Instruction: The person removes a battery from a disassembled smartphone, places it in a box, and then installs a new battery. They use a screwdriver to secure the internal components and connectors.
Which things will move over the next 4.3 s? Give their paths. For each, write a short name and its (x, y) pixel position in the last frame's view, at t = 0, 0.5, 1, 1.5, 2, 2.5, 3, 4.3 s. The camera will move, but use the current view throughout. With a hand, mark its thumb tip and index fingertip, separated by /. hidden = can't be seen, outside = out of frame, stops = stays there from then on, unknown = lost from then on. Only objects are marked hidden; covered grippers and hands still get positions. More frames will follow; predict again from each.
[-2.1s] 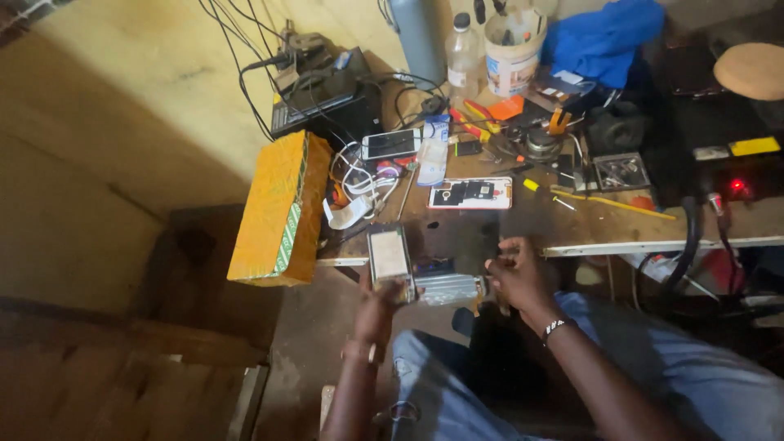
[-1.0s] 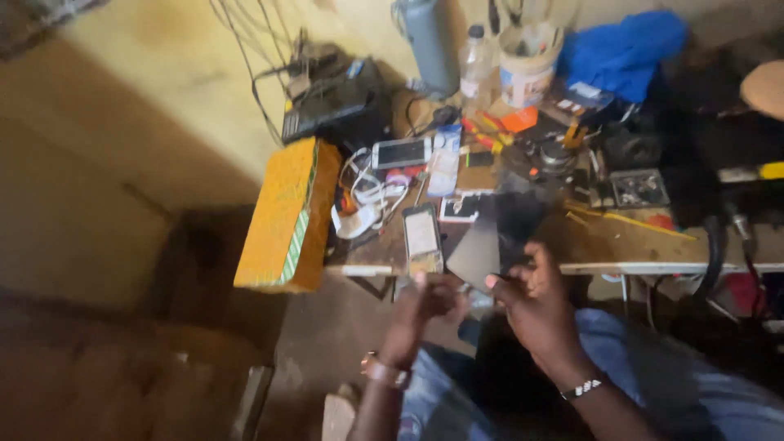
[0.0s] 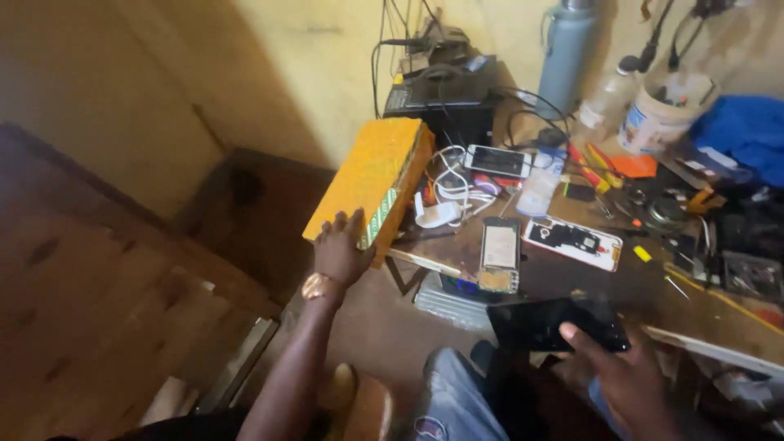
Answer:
yellow cardboard box: (371, 189) (347, 198) (331, 194) (351, 189) stops
black phone screen panel: (557, 326) (516, 294) (375, 213) (398, 208) (420, 186) (448, 137) (426, 122) hidden
blue packet: hidden (373, 171) (373, 171) (369, 152) (395, 166) (391, 175) (392, 175) (374, 166)
left hand: (372, 247)/(362, 213) (267, 199)/(278, 211) (277, 193)/(224, 183) (372, 175)/(371, 158) (405, 187)/(386, 178) (401, 193)/(386, 155) (402, 190)/(391, 152) (387, 164)/(373, 130)
right hand: (568, 326)/(585, 305) (522, 293)/(529, 287) (377, 210)/(382, 218) (403, 211)/(407, 211) (424, 180)/(428, 184) (458, 136)/(460, 138) (427, 118)/(431, 124) (392, 222)/(412, 176)

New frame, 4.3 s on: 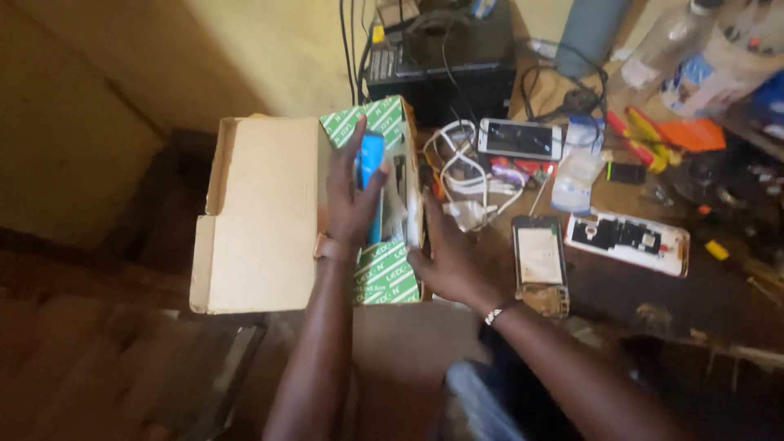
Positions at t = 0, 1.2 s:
yellow cardboard box: (343, 208) (376, 200)
left hand: (389, 166)/(363, 119) (361, 256)/(341, 252)
right hand: (408, 248)/(426, 179) (439, 256)/(440, 219)

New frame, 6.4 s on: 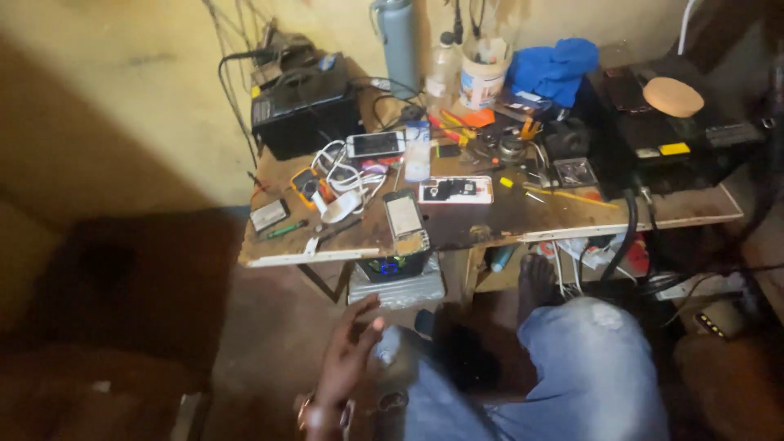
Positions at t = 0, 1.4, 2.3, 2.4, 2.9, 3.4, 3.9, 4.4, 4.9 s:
opened smartphone with exposed battery: (405, 222) (403, 261) (385, 302) (385, 298) (383, 310) (378, 312) (382, 315) (400, 321) (398, 320)
black motherboard cover: (463, 187) (463, 187) (463, 187) (463, 187) (463, 187) (466, 224) (462, 225) (437, 227) (460, 216)
left hand: (381, 322)/(378, 299) (338, 289)/(333, 268) (352, 291)/(342, 262) (354, 291)/(356, 268) (377, 298)/(361, 272) (356, 313)/(349, 255) (358, 317)/(372, 268) (380, 320)/(390, 277) (382, 324)/(385, 279)

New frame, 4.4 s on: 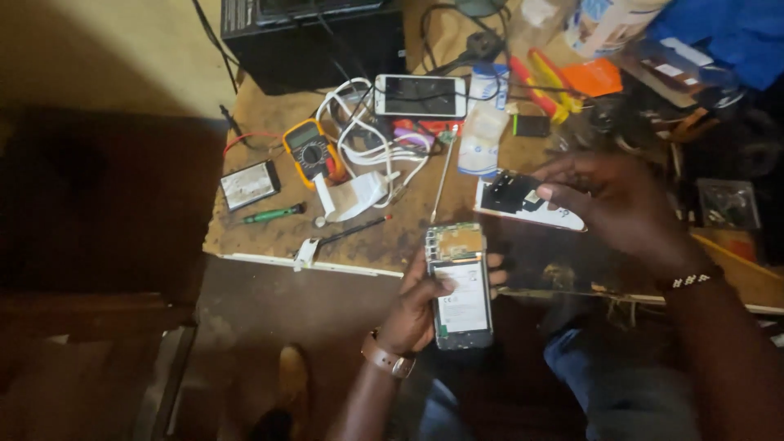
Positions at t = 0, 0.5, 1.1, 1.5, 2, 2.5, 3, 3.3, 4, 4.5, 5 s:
right hand: (543, 192)/(536, 182) (563, 180)/(562, 159) (564, 207)/(571, 209) (570, 209)/(576, 216) (583, 202)/(589, 214) (566, 211)/(582, 218) (522, 225)/(520, 225) (457, 266)/(463, 270) (444, 263)/(441, 254) (447, 264)/(437, 257) (440, 261)/(435, 257)

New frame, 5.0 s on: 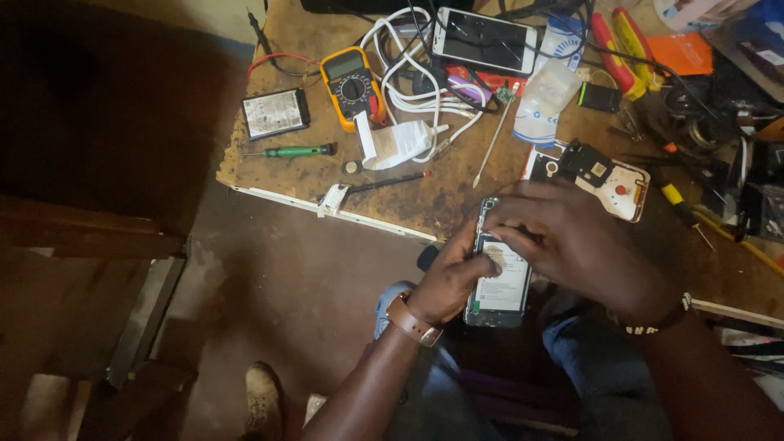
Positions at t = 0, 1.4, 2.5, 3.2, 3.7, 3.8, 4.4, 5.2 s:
black motherboard cover: (587, 164) hidden (588, 162) (621, 150) (535, 198) (527, 204) (516, 217) (521, 217)
left hand: (496, 264)/(507, 208) (494, 267)/(503, 207) (496, 249)/(514, 216) (497, 246)/(525, 211) (500, 255)/(522, 205) (501, 256)/(521, 203) (502, 257)/(515, 197) (510, 240)/(519, 206)
right hand: (494, 233)/(487, 227) (496, 217)/(495, 158) (581, 178)/(597, 146) (638, 151)/(640, 144) (557, 191)/(547, 181) (545, 198)/(532, 189) (527, 211)/(522, 197) (503, 223)/(493, 202)

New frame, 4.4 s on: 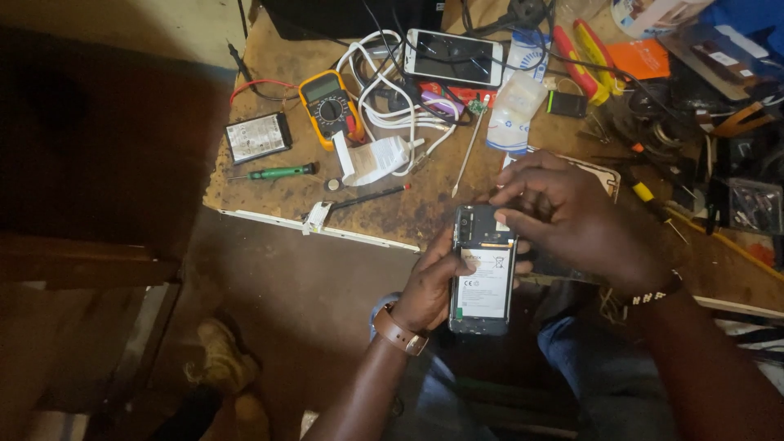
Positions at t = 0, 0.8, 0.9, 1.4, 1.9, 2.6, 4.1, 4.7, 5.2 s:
opened smartphone with exposed battery: (484, 269) (485, 270) (484, 270) (481, 265) (478, 267) (471, 270) (466, 278) (473, 287) (470, 281)
black motherboard cover: (486, 224) (492, 224) (491, 225) (489, 222) (479, 222) (470, 234) (468, 227) (475, 237) (469, 231)
yellow and black screwdriver: (643, 192) (643, 192) (643, 192) (643, 192) (643, 192) (643, 192) hidden (678, 177) (687, 155)
left hand: (477, 264)/(488, 205) (484, 247)/(493, 213) (483, 245)/(497, 216) (471, 234)/(486, 203) (464, 235)/(491, 215) (451, 229)/(473, 213) (453, 234)/(476, 211) (464, 252)/(485, 210) (456, 245)/(480, 207)
right hand: (497, 218)/(493, 205) (476, 231)/(466, 211) (472, 233)/(466, 215) (468, 224)/(467, 209) (523, 179)/(506, 216) (491, 233)/(491, 242) (643, 180)/(648, 184) (654, 188)/(669, 177) (689, 140)/(696, 153)

